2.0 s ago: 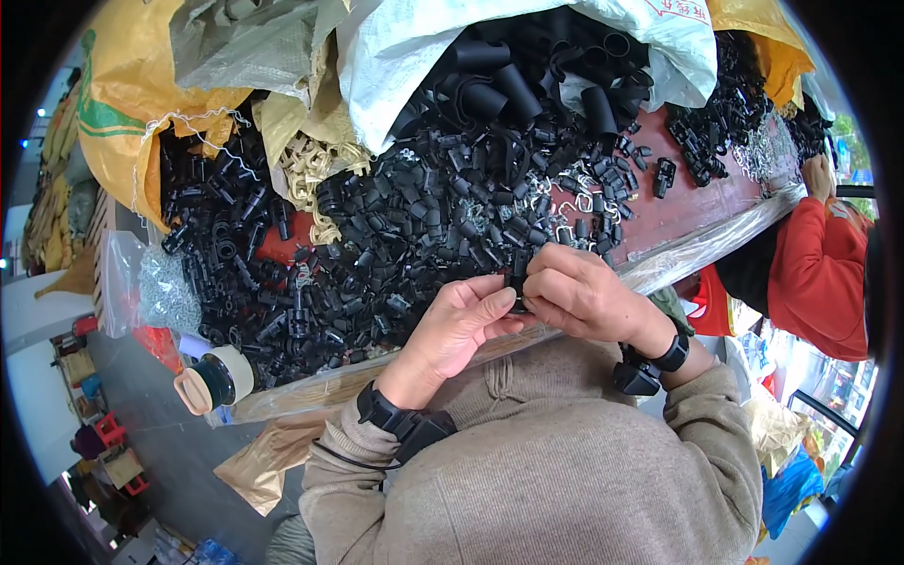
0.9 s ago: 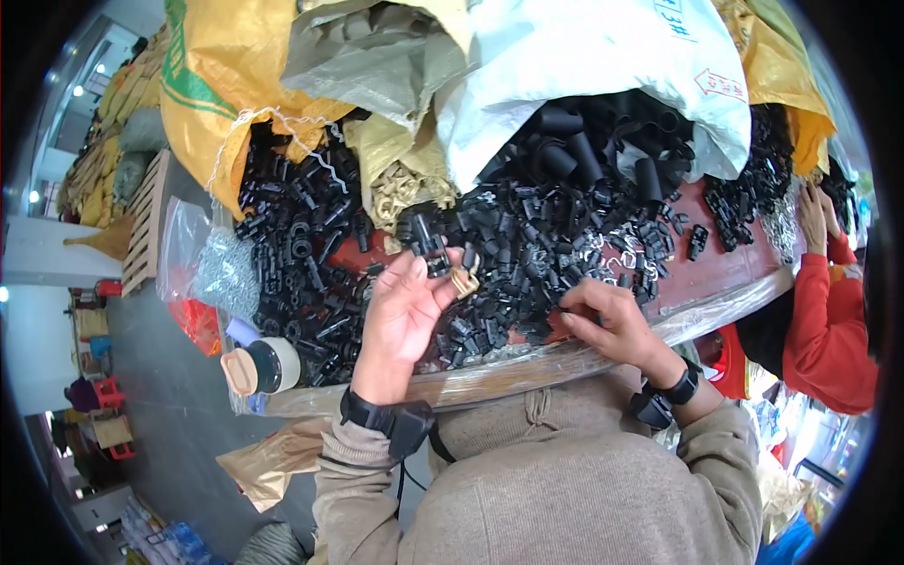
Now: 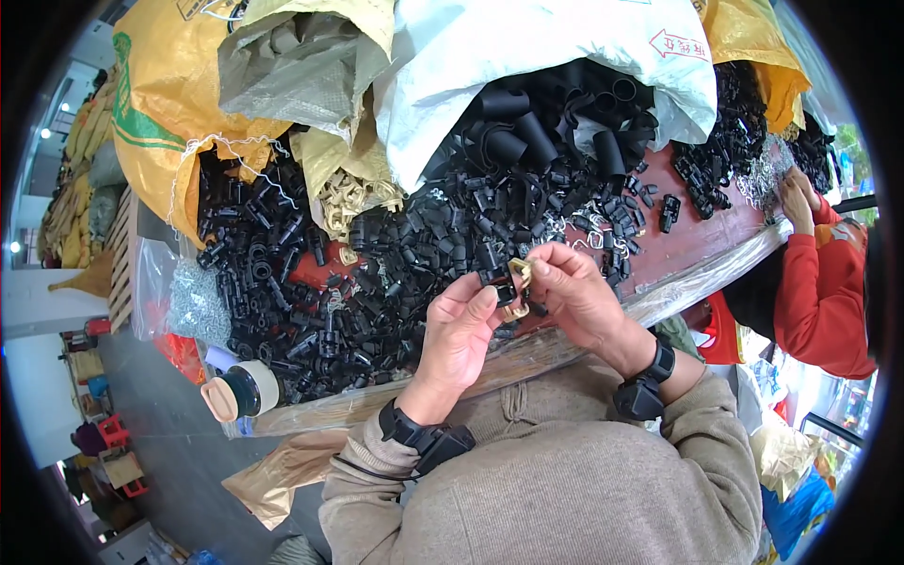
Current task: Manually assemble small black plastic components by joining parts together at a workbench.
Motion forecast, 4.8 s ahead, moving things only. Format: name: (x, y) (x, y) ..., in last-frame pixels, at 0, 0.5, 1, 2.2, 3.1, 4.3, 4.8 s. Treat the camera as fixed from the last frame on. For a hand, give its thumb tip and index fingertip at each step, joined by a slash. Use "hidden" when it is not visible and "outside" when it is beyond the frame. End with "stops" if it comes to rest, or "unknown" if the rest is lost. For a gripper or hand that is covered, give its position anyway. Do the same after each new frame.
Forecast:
black plastic body piece: (497, 280) (518, 291) (475, 273) (492, 261) (509, 287) (481, 301) (510, 322)
beige plastic lever: (518, 288) (518, 325) (479, 309) (496, 305) (508, 321) (468, 328) (500, 337)
black plastic tube: (609, 153) (609, 153) (609, 153) (609, 153) (609, 153) (612, 248) (542, 326)
left hand: (483, 291)/(501, 270) (499, 306)/(515, 294) (464, 294)/(482, 286) (485, 291)/(488, 270) (497, 299)/(511, 287) (470, 303)/(479, 283) (515, 330)/(515, 311)
right hand: (537, 265)/(532, 269) (528, 298)/(539, 294) (542, 281)/(556, 270) (533, 271)/(524, 259) (533, 290)/(539, 266) (621, 226)/(603, 225) (548, 314)/(543, 306)

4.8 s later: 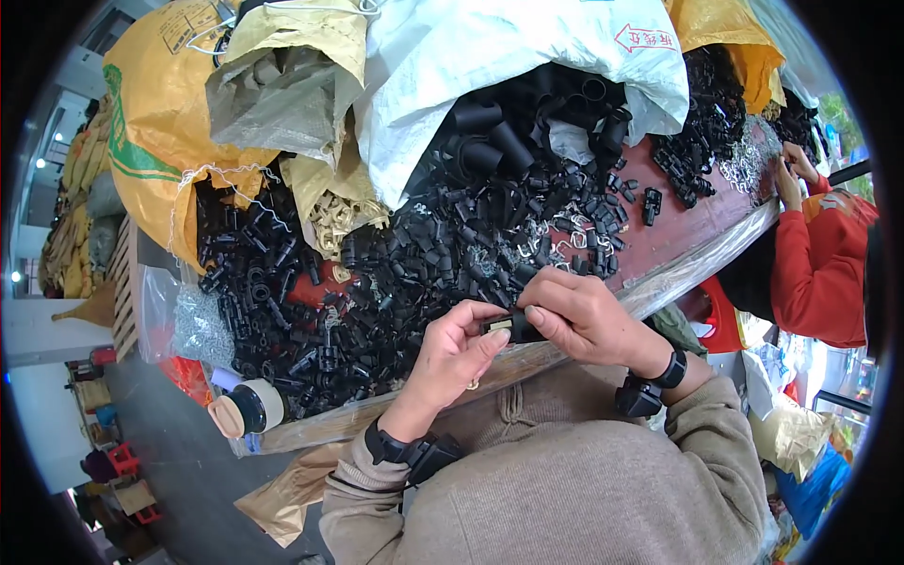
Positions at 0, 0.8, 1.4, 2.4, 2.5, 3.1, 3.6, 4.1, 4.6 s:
beige plastic lever: (490, 340) (473, 367) (493, 376) hidden hidden hidden hidden hidden hidden
black plastic tube: (528, 326) (522, 312) (536, 334) (526, 364) (524, 357) (645, 355) hidden hidden hidden
black plastic body piece: hidden hidden hidden hidden hidden hidden (387, 295) (465, 305) (483, 303)
left hand: (504, 332)/(503, 315) (501, 309)/(503, 296) (528, 333)/(523, 293) (493, 267)/(505, 246) (496, 262)/(506, 246) (358, 249)/(337, 243) (374, 292)/(381, 273) (494, 312)/(487, 293) (501, 304)/(495, 296)
right hand: (533, 314)/(529, 307) (514, 333)/(499, 289) (524, 361)/(507, 309) (516, 402)/(500, 359) (527, 394)/(510, 348) (659, 369)/(657, 341) (523, 291)/(523, 286) (510, 284)/(515, 287) (508, 283)/(509, 306)

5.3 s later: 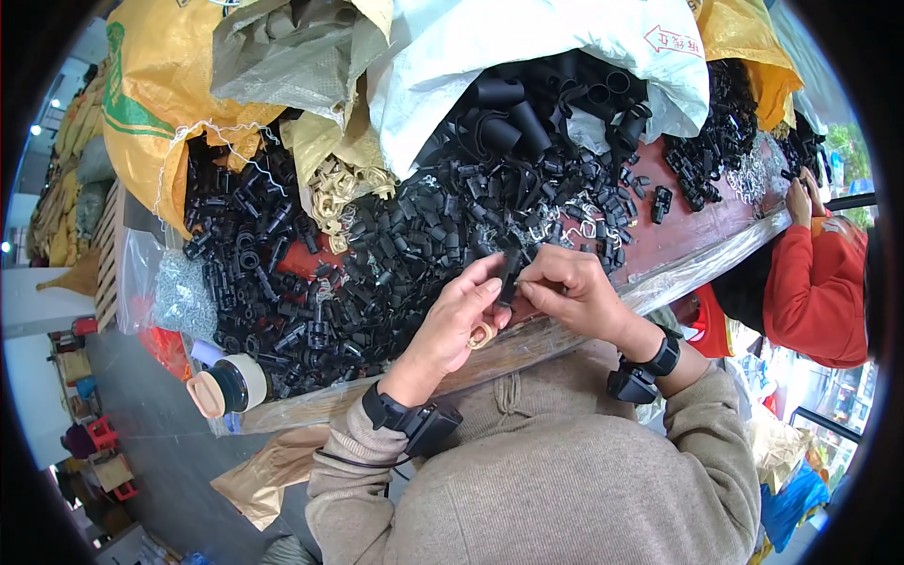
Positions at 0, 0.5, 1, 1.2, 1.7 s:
left hand: (499, 279)/(510, 267) (502, 291)/(512, 279) (507, 299)/(519, 291) (507, 294)/(519, 288) (495, 291)/(509, 284)
right hand: (527, 288)/(528, 284) (528, 306)/(528, 300) (525, 308)/(528, 304) (525, 304)/(525, 301) (526, 288)/(529, 282)

